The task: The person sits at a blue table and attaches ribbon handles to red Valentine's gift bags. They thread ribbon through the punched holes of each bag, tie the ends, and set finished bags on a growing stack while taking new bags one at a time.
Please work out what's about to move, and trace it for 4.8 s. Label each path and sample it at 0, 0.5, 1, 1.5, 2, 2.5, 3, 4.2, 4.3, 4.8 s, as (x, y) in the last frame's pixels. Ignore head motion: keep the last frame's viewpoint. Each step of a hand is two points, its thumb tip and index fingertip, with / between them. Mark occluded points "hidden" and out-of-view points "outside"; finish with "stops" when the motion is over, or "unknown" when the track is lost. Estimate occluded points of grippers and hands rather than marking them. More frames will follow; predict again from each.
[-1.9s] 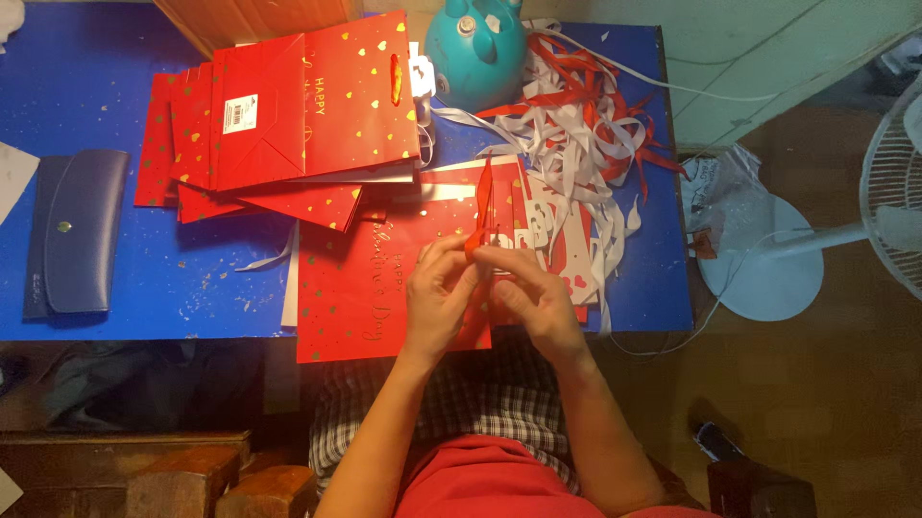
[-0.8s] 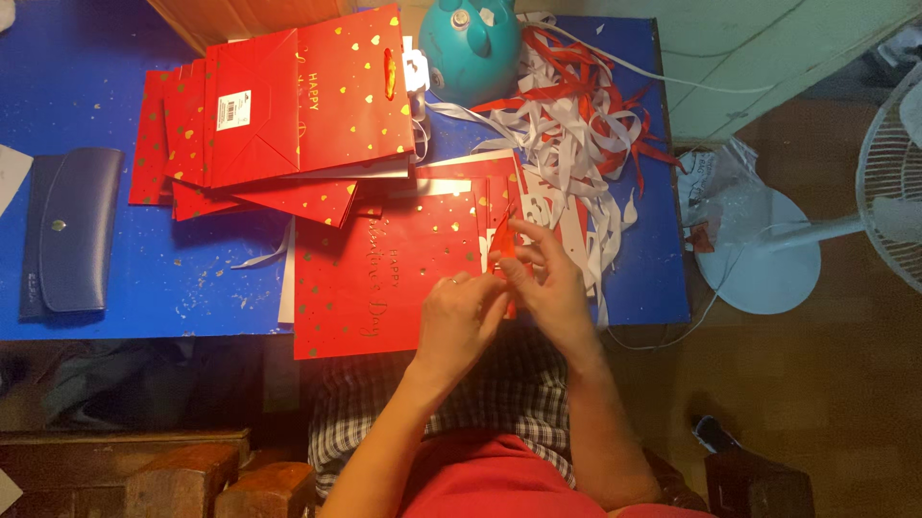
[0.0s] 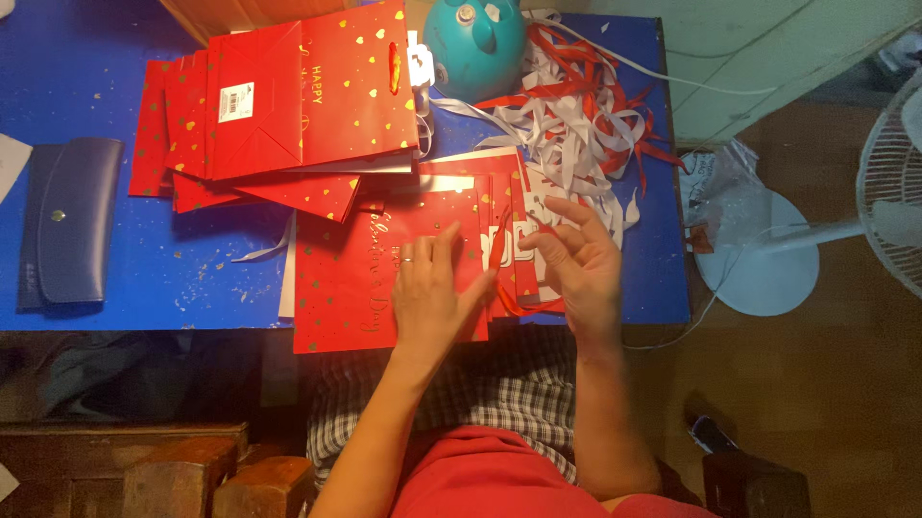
red satin ribbon: (498, 248) (512, 286) (494, 284) (503, 277) (504, 282) (485, 286) (453, 289) (418, 269) (419, 261) (408, 260)
left hand: (493, 275)/(461, 232) (464, 267)/(439, 224) (430, 260)/(437, 244) (491, 296)/(458, 236) (454, 280)/(448, 244) (436, 277)/(438, 244) (442, 284)/(450, 272) (410, 259)/(420, 259) (431, 276)/(438, 261) (431, 275)/(435, 266)
right hand: (542, 237)/(550, 207) (497, 250)/(494, 243) (469, 275)/(469, 274) (496, 258)/(493, 258) (487, 269)/(484, 271) (460, 286)/(468, 284) (461, 289)/(469, 287) stops

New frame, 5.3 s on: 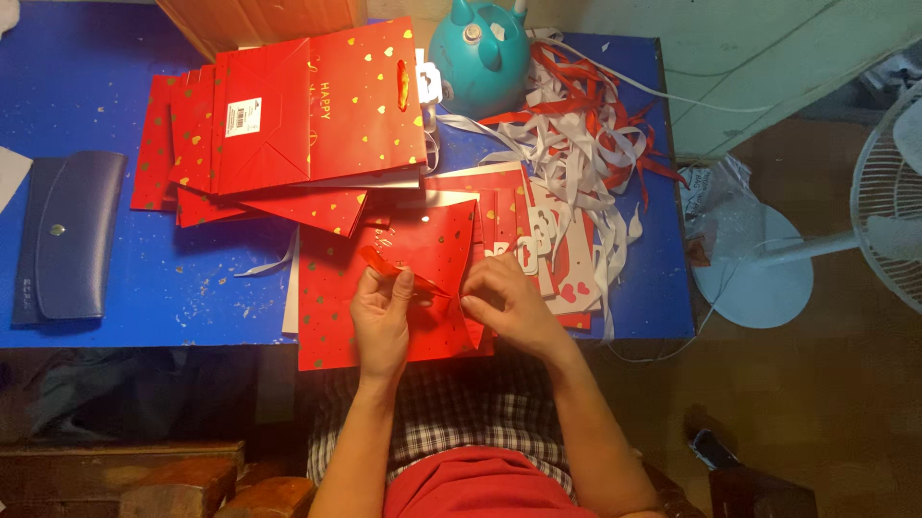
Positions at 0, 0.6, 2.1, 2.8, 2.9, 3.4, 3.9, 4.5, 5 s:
red Valentine's gift bag with gold hearts: (390, 285) (395, 284) (408, 295) stops
red satin ribbon: (399, 273) (405, 271) (459, 298) (403, 273) (403, 273) (465, 292) (472, 284) (467, 293) (415, 259)
left hand: (408, 273)/(408, 262) (414, 271)/(415, 260) (460, 264)/(460, 253) (470, 276)/(473, 263) (471, 276)/(474, 265) (459, 275)/(462, 258) (462, 276)/(466, 256) (456, 280)/(465, 257) (465, 283)/(476, 262)
right hand: (465, 306)/(470, 297) (469, 309)/(471, 264) (514, 284)/(515, 249) (495, 273)/(489, 255) (494, 274)/(490, 256) (495, 273)/(491, 264) (501, 263)/(501, 248) (501, 263)/(491, 253) (500, 263)/(491, 254)

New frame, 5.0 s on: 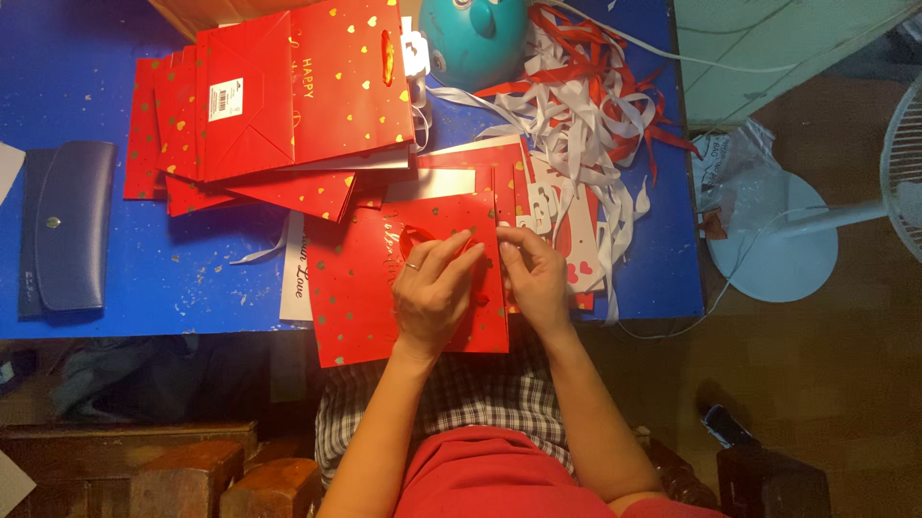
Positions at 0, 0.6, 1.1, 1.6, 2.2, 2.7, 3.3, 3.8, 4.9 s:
red satin ribbon: (413, 242) (413, 240) (417, 238) (483, 253) (486, 252) (503, 239) (475, 260) (479, 253) (509, 244)
left hand: (466, 265)/(476, 243) (477, 266)/(479, 251) (476, 263)/(477, 245) (471, 259)/(470, 247) (472, 257)/(470, 247) (471, 259)/(469, 249) (450, 262)/(444, 249) (469, 257)/(463, 243) (524, 287)/(473, 213)
right hand: (503, 243)/(493, 233) (500, 247)/(492, 236) (494, 252)/(493, 242) (517, 236)/(518, 220) (512, 242)/(508, 229) (524, 234)/(521, 225) (508, 247)/(507, 246) (511, 239)/(510, 234) (597, 238)/(596, 226)

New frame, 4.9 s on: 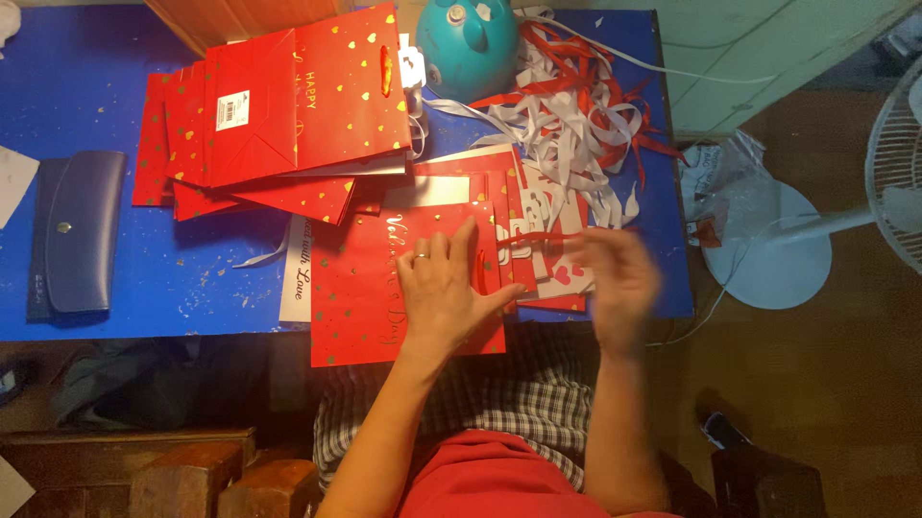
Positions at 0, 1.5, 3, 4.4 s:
red satin ribbon: (504, 249) (463, 272) hidden (507, 256)
left hand: (520, 292)/(469, 220) (444, 275)/(438, 279) (452, 359)/(435, 364) (494, 281)/(481, 241)
right hand: (590, 243)/(588, 231) (480, 272)/(474, 267) (532, 271)/(511, 259) (574, 232)/(590, 214)

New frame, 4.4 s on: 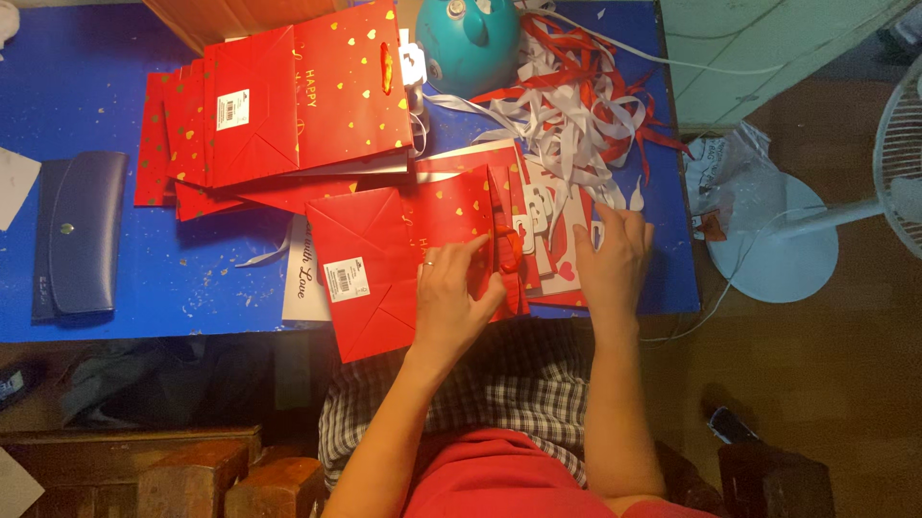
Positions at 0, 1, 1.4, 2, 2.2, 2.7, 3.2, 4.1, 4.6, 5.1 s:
red satin ribbon: (504, 95) (504, 95) (504, 95) (504, 95) (480, 99) (447, 165) (531, 190) (538, 215) (540, 214) (524, 240)
left hand: (497, 277)/(484, 237) (494, 276)/(481, 239) (492, 276)/(481, 239) (492, 270)/(482, 238) (491, 273)/(482, 240) (490, 265)/(481, 242) (474, 272)/(474, 266) (462, 279)/(469, 267) (453, 266)/(453, 264) (469, 280)/(468, 267)
right hand: (577, 227)/(593, 209) (632, 172)/(648, 171) (552, 216)/(554, 215) (475, 88)/(478, 63) (476, 88)/(484, 65) (482, 155)/(472, 141) (487, 242)/(482, 231) (483, 281)/(489, 278) stops

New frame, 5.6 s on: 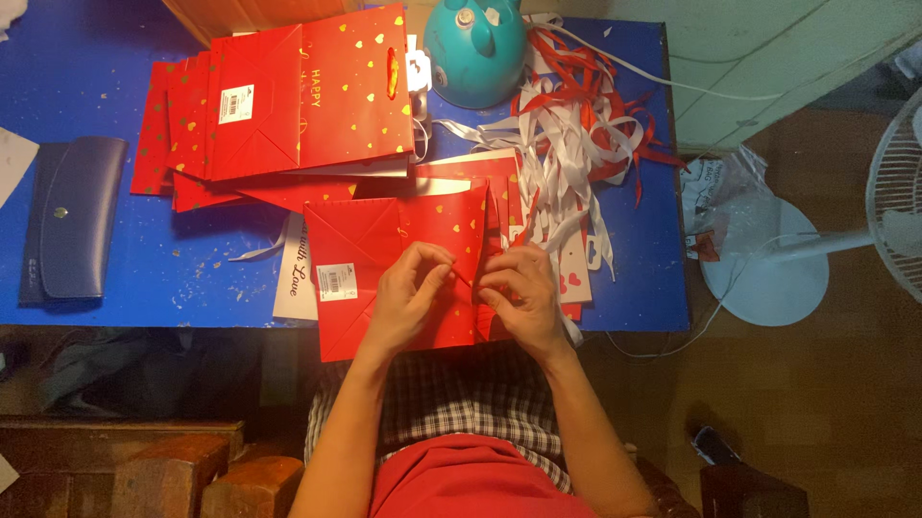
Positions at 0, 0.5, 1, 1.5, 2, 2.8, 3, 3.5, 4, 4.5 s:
red satin ribbon: (464, 279) (518, 232) (450, 296) (426, 285) (407, 260) (330, 315) (354, 319) (454, 309) (451, 309) (467, 290)
left hand: (447, 265)/(446, 264) (457, 286)/(458, 281) (468, 298)/(462, 286) (457, 295)/(456, 268) (393, 241)/(399, 243) (266, 327)/(267, 322) (257, 313)/(262, 310) (462, 244)/(463, 236) (465, 242)/(464, 237) (469, 243)/(465, 241)
right hand: (482, 295)/(486, 286) (479, 299)/(485, 289) (482, 298)/(487, 290) (482, 296)/(489, 289) (480, 298)/(487, 287) (487, 279)/(497, 257) (485, 280)/(497, 251) (486, 280)/(497, 227) (484, 281)/(490, 231) (501, 254)/(485, 232)

